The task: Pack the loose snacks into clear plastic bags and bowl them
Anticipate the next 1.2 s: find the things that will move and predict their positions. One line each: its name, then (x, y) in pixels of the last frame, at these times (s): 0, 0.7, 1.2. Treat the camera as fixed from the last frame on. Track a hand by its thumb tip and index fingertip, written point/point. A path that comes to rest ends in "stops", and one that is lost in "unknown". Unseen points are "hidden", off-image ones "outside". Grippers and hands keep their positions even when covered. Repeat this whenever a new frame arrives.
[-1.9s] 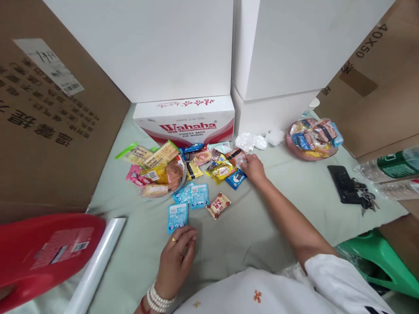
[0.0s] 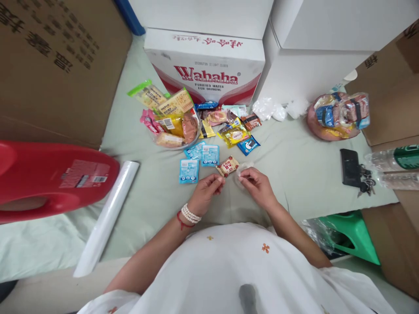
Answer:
left hand: (226, 177)/(225, 183) (228, 183)/(226, 185) (217, 186)/(213, 187)
right hand: (239, 178)/(240, 180) (239, 178)/(240, 182) (257, 176)/(250, 175)

